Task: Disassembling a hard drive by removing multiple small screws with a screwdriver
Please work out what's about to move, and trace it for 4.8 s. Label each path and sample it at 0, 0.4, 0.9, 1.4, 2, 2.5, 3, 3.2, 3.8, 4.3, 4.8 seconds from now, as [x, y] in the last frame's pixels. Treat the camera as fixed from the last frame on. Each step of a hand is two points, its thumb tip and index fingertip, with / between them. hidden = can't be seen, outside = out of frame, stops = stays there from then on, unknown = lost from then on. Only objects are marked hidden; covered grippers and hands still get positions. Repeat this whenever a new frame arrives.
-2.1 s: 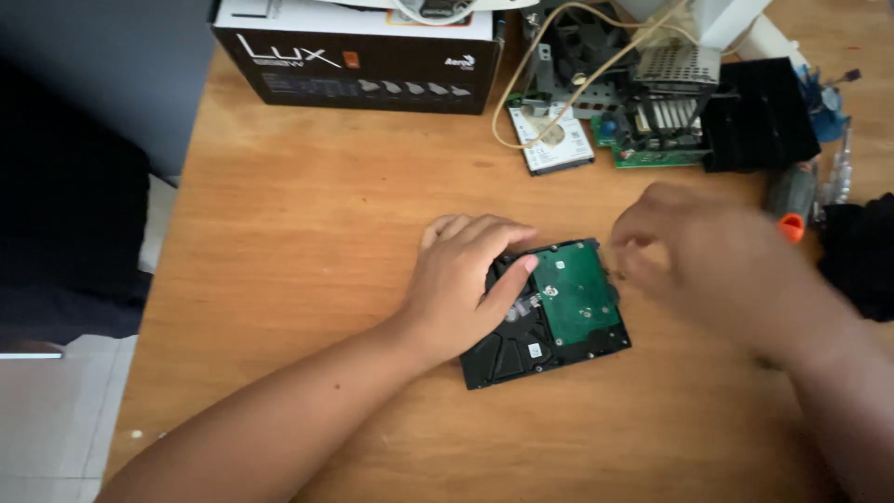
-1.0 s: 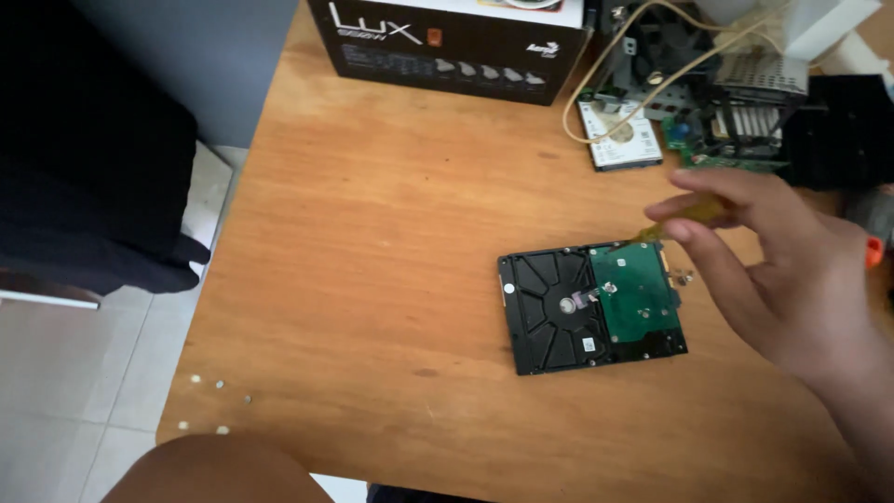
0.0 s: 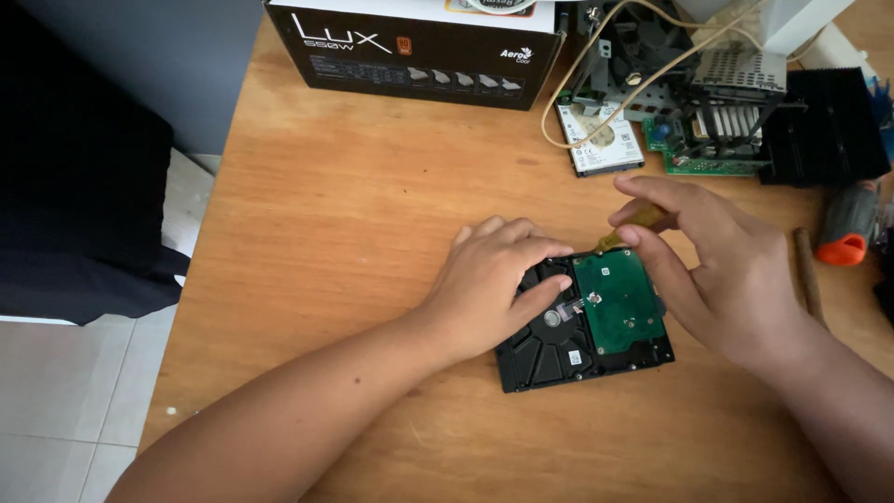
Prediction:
small yellow screwdriver: [624, 232] [622, 233] [624, 239] [630, 252] [617, 250] [629, 246] [633, 237] [635, 245] [628, 247] [637, 250] [642, 244]
left hand: [568, 282]/[574, 254] [568, 282]/[573, 254] [603, 253]/[613, 231] [622, 268]/[605, 245] [621, 265]/[590, 248] [633, 267]/[603, 249] [626, 258]/[616, 234] [632, 270]/[605, 252] [624, 268]/[611, 235] [625, 263]/[590, 251] [616, 261]/[600, 248]
right hand: [629, 231]/[624, 182] [621, 238]/[615, 184] [625, 257]/[636, 216] [615, 270]/[643, 228] [622, 258]/[630, 243] [622, 245]/[647, 230] [630, 237]/[645, 212] [617, 278]/[662, 177] [617, 263]/[615, 223] [601, 268]/[613, 232] [610, 256]/[617, 229]

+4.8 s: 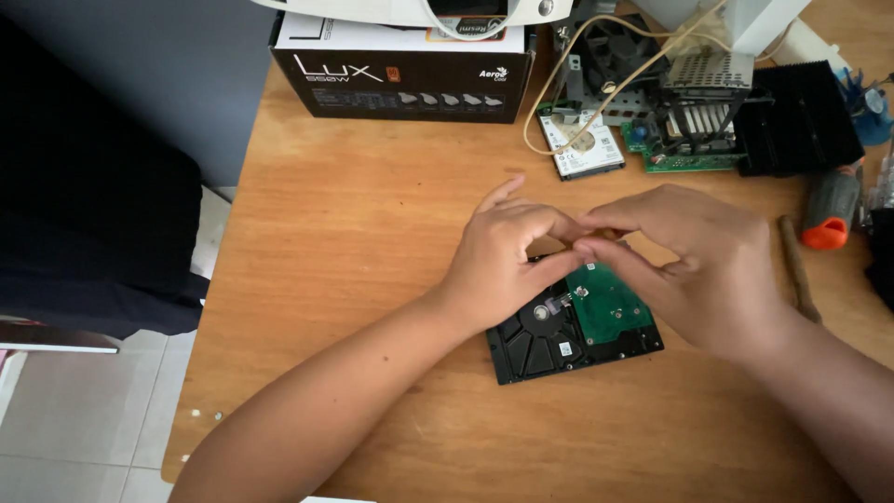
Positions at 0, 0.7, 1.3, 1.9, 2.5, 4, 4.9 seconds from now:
black 3.5-inch hard drive: [571, 313] [571, 316] [568, 314] [569, 311] [564, 314] [622, 227] [551, 307]
green hard drive circuit board: [608, 298] [608, 298] [606, 293] [613, 291] [608, 290] hidden [731, 228]
small yellow screwdriver: [601, 233] [643, 222] hidden hidden [748, 300] stops
left hand: [592, 255]/[577, 244] [546, 423]/[537, 255] [546, 391]/[531, 247] [542, 394]/[530, 245] [537, 395]/[529, 248] [701, 259]/[715, 219] [517, 378]/[509, 296]
right hand: [579, 248]/[583, 222] [605, 275]/[592, 236] [642, 286]/[643, 256] [736, 230]/[697, 205] [634, 278]/[631, 232] [668, 206]/[644, 190] [709, 260]/[664, 238]

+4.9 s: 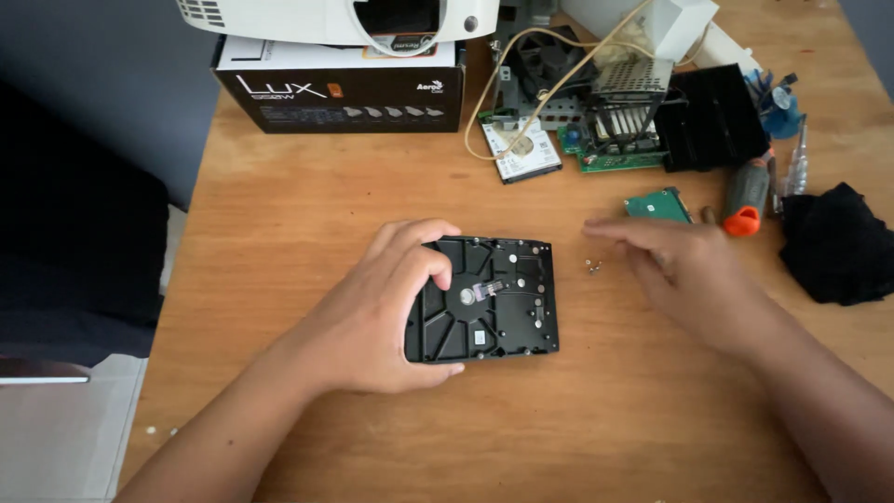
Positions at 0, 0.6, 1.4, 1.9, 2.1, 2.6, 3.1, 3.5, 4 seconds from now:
wooden-handled brush: [710, 219] [721, 271] [392, 233] [376, 180] [274, 234] [241, 267] [186, 288] [179, 279] [245, 287]
left hand: [456, 368]/[440, 290] [471, 388]/[463, 271] [480, 383]/[441, 232] [453, 381]/[426, 227] [451, 381]/[423, 226] [449, 381]/[430, 229] [450, 382]/[417, 224] stops
right hand: [633, 248]/[592, 230] [745, 280]/[757, 236] [531, 253]/[526, 240] [543, 191]/[544, 173] [490, 243]/[502, 242] [473, 272]/[469, 256] [464, 285]/[457, 262] [467, 275]/[462, 251] [487, 273]/[487, 270]

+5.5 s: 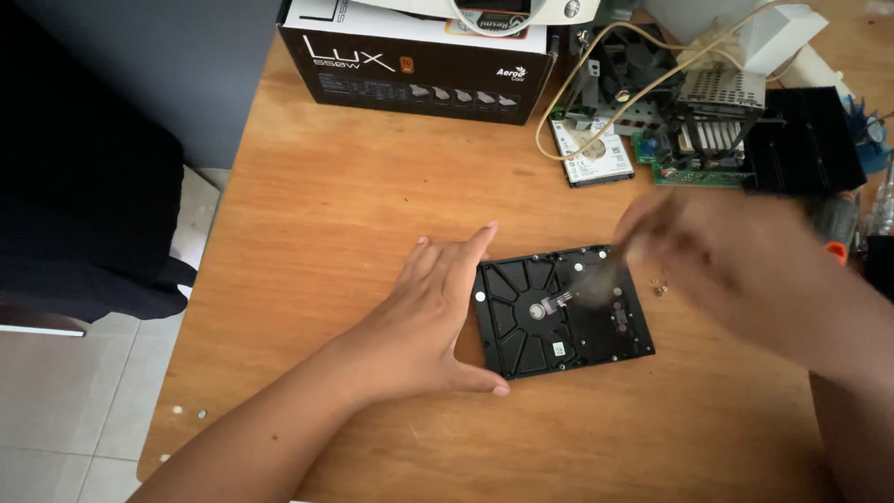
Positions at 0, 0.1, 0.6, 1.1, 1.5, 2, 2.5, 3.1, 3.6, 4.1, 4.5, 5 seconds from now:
wooden-handled brush: [629, 245] [670, 205] [679, 299] [713, 269] [709, 323] [719, 253] [683, 267] [639, 307] [640, 300] [567, 378] [520, 313] [490, 234]
left hand: [507, 397]/[490, 227] [507, 397]/[490, 226] [503, 390]/[501, 221] [502, 392]/[500, 227] [504, 388]/[500, 228] [503, 389]/[500, 228] [504, 389]/[501, 229] [502, 389]/[500, 230] [513, 394]/[503, 233] [480, 267]/[469, 193] [402, 188]/[400, 145] [413, 194]/[410, 153]
right hand: [652, 246]/[623, 257] [672, 216]/[660, 194] [703, 309]/[679, 307] [707, 285]/[672, 289] [730, 332]/[719, 349] [708, 265]/[696, 247] [684, 280]/[682, 260] [661, 320]/[636, 309] [661, 318]/[649, 332] [590, 402]/[568, 380] [522, 326]/[519, 338] [489, 239]/[484, 230]

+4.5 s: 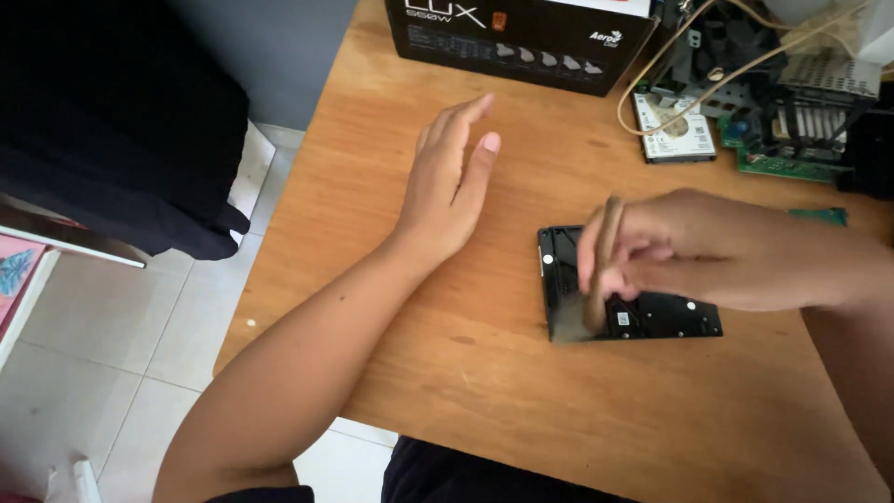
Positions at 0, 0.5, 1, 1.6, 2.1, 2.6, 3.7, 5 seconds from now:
wooden-handled brush: [601, 268] [581, 188] [613, 200] [595, 186] [591, 184] [640, 224] [741, 286] [809, 292]
left hand: [491, 138]/[491, 97] [498, 147]/[499, 106] [506, 154]/[497, 107] [508, 154]/[487, 101] [509, 155]/[483, 96] [516, 162]/[490, 101] [522, 174]/[500, 116] [580, 342]/[595, 187]
right hand: [603, 279]/[594, 295] [580, 191]/[573, 184] [614, 219]/[602, 222] [589, 203]/[584, 193] [578, 198]/[584, 180] [638, 235]/[615, 241] [758, 285]/[732, 299] [815, 300]/[796, 309]

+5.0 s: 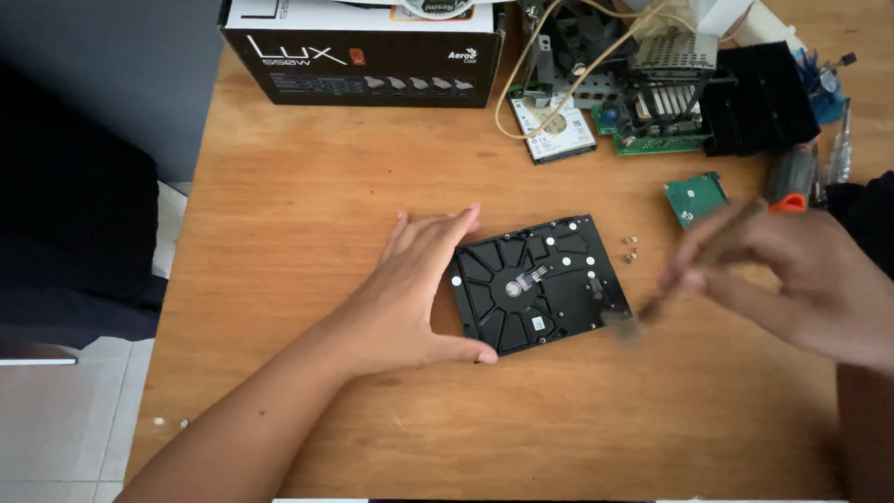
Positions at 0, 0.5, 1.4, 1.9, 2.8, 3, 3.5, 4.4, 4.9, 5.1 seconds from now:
wooden-handled brush: [684, 270] [626, 274] [612, 255] [545, 273] [539, 212] [527, 199] [481, 236] [537, 281] [607, 302] [636, 253]
left hand: [495, 364]/[477, 208] [489, 375]/[475, 210] [394, 220]/[399, 156] [370, 206]/[380, 152] [374, 201]/[377, 151] [371, 200]/[375, 150] [369, 198]/[370, 149] [374, 200]/[377, 151] stops
right hand: [689, 277]/[679, 287] [638, 294]/[620, 300] [611, 271]/[601, 275] [550, 285]/[534, 283] [534, 226]/[531, 211] [530, 211]/[514, 191] [479, 242]/[474, 254] [547, 289]/[525, 311] [615, 310]/[599, 307] [643, 257]/[628, 253]

